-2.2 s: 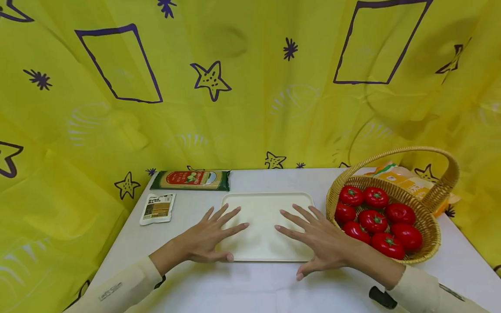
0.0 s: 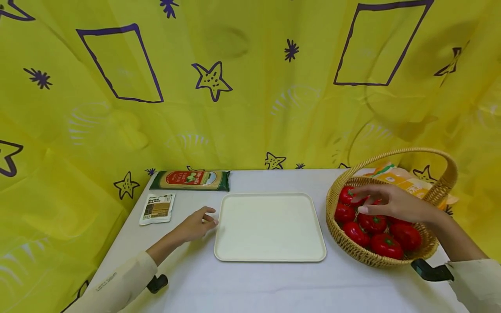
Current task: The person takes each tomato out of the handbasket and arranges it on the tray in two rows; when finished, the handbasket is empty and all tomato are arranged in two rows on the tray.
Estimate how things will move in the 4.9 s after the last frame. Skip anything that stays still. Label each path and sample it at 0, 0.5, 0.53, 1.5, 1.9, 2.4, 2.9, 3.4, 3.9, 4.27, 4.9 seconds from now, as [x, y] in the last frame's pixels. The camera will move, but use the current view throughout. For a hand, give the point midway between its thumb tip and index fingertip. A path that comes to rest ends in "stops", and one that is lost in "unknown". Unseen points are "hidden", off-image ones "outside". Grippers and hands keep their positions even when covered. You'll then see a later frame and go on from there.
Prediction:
right hand: [360, 202] [362, 188] [362, 188] [360, 187] [358, 190] [353, 192] [352, 194] [353, 195] [351, 193] [353, 192] [358, 189]

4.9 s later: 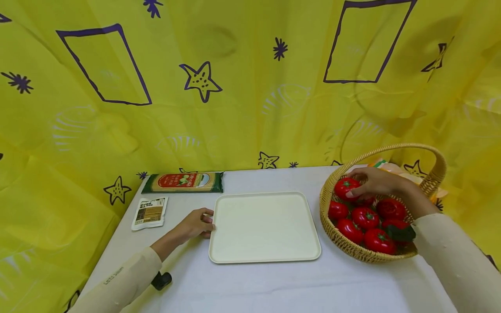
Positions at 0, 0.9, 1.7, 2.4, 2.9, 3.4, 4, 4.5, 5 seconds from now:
red tomato: [348, 189] [357, 196] [364, 228] [339, 237] [309, 228] [280, 217] [264, 206] [255, 204] [249, 204]
right hand: [351, 186] [361, 194] [369, 226] [342, 237] [312, 229] [282, 219] [266, 207] [257, 203] [251, 204]

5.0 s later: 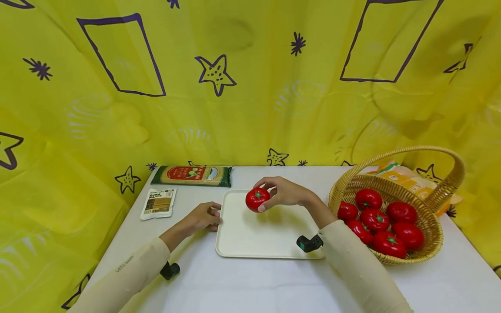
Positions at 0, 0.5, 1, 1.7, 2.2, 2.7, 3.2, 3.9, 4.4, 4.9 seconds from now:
red tomato: [258, 200] [253, 199] [250, 199] [243, 195] [239, 195] [236, 194] stops
right hand: [260, 200] [254, 199] [251, 198] [244, 193] [241, 192] [237, 191] [236, 190] [236, 190] [242, 185] [247, 183]

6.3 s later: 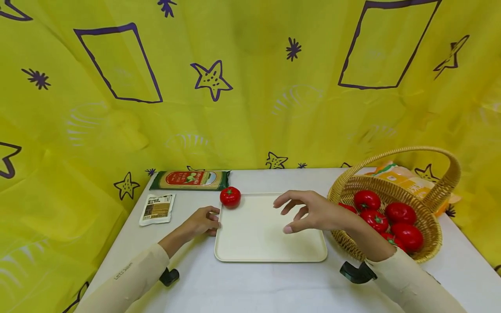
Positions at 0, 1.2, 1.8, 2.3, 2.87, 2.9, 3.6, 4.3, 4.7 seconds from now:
right hand: [283, 219] [359, 219] [367, 198] [365, 186] [361, 184] [362, 184] [366, 196] stops

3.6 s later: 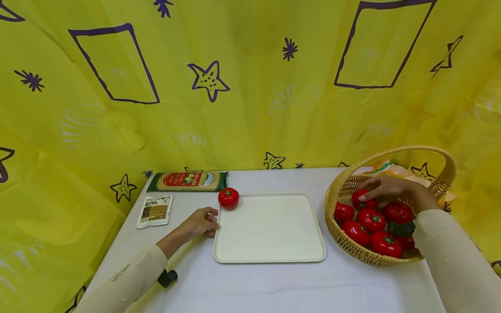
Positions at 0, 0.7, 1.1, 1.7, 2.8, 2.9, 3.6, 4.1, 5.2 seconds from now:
red tomato: [364, 200] [363, 199] [363, 197] [364, 196] [364, 202] [363, 204] [360, 215] [354, 222] [326, 241]
right hand: [363, 195] [363, 196] [362, 193] [364, 191] [366, 196] [366, 199] [362, 209] [357, 216] [327, 238]

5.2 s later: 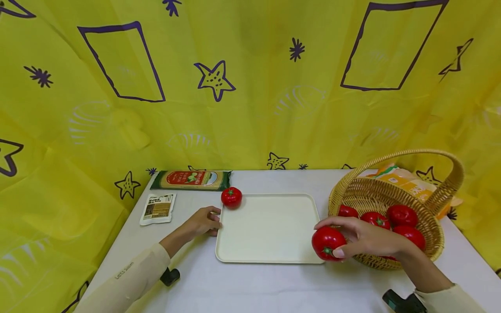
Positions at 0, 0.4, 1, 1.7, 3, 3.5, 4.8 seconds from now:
red tomato: [330, 243] [321, 249] [310, 251] [292, 246] [276, 224] [271, 218] [259, 206]
right hand: [331, 240] [325, 248] [309, 253] [290, 245] [274, 227] [268, 220] [257, 206]

